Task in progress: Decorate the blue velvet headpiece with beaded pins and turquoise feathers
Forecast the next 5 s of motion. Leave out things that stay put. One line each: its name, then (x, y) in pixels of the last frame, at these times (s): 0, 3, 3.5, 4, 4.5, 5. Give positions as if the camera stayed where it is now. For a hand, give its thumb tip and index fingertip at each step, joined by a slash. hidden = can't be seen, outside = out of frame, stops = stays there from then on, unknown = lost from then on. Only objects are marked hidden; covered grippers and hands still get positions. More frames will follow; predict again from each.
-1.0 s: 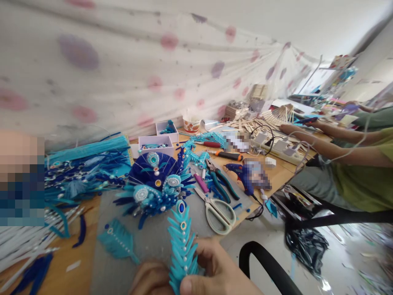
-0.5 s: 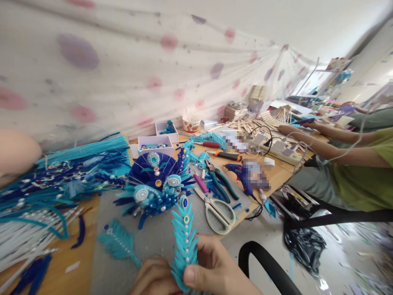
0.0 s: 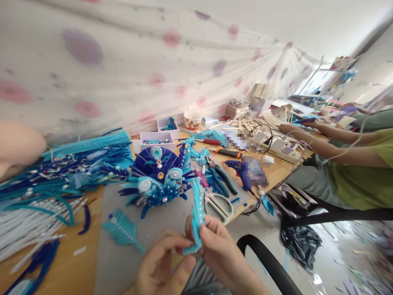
turquoise beaded feather: (198, 213) (200, 228) (177, 226) (170, 234) (163, 232) (176, 236)
right hand: (201, 228)/(195, 241) (179, 267)/(181, 262) (166, 269)/(168, 266) (162, 287)/(164, 280) (159, 269)/(164, 266) (174, 250)/(169, 254)

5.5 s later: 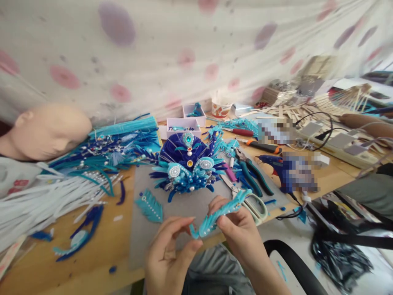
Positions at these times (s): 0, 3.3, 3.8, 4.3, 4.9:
turquoise beaded feather: (220, 213) (236, 129) (230, 127) (226, 136) (296, 102)
right hand: (218, 218)/(212, 217) (218, 140)/(215, 140) (215, 140)/(214, 137) (217, 144)/(217, 143) (288, 101)/(284, 97)

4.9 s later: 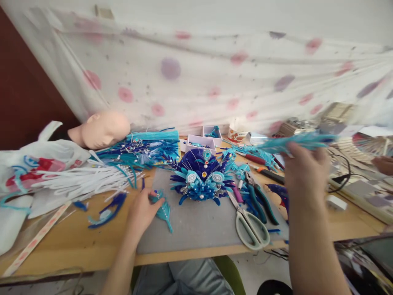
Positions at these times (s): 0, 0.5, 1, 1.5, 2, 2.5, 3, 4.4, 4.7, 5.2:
turquoise beaded feather: (295, 143) (197, 217) stops
turquoise beaded feather: (161, 208) (150, 209) (161, 215) (167, 220) (158, 225) (152, 229) (156, 221) (159, 222) (162, 224) (150, 239)
left hand: (163, 197)/(155, 196) (145, 203)/(140, 200) (151, 209)/(148, 206) (172, 222)/(168, 209) (182, 227)/(173, 208) (180, 225)/(170, 211) (180, 228)/(171, 212) (178, 237)/(172, 230) (177, 247)/(174, 244) (175, 265)/(172, 259)
right hand: (289, 141)/(288, 137) (199, 222)/(197, 219) (187, 226)/(186, 226) (191, 235)/(192, 236) (190, 237)/(189, 232) (188, 234)/(186, 233) (186, 235)/(186, 241) (185, 236)/(185, 237) (177, 263)/(181, 254) (175, 272)/(182, 259)

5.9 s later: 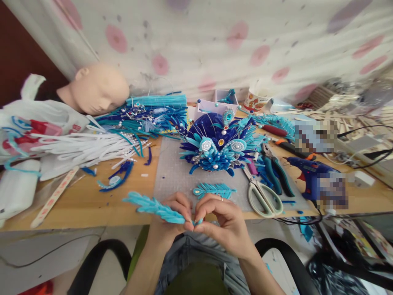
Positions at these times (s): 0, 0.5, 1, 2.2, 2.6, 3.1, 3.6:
turquoise beaded feather: (157, 209) (167, 203) (159, 205) (166, 208) (173, 209) (176, 200) (173, 210)
left hand: (191, 229)/(189, 225) (193, 229)/(192, 226) (186, 223)/(185, 224) (196, 232)/(192, 225) (205, 243)/(197, 232) (209, 216)/(196, 220) (205, 220)/(196, 223)
right hand: (190, 230)/(194, 226) (192, 229)/(194, 230) (200, 226)/(195, 204) (198, 225)/(197, 214) (200, 239)/(203, 225) (202, 205)/(205, 219) (201, 208)/(200, 216)

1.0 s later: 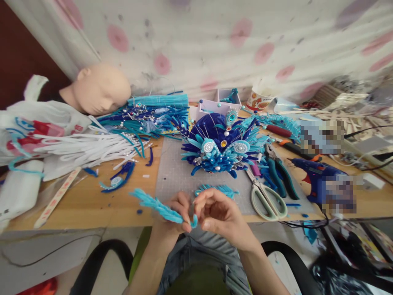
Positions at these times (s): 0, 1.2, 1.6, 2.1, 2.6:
turquoise beaded feather: (160, 208) (167, 211) (174, 212) (177, 203) (174, 212)
left hand: (187, 227)/(186, 227) (197, 236)/(193, 228) (207, 248)/(198, 236) (211, 219)/(198, 223) (206, 223)/(198, 226)
right hand: (201, 231)/(197, 208) (199, 229)/(199, 217) (202, 244)/(205, 229) (203, 209)/(207, 222) (203, 211)/(202, 219)

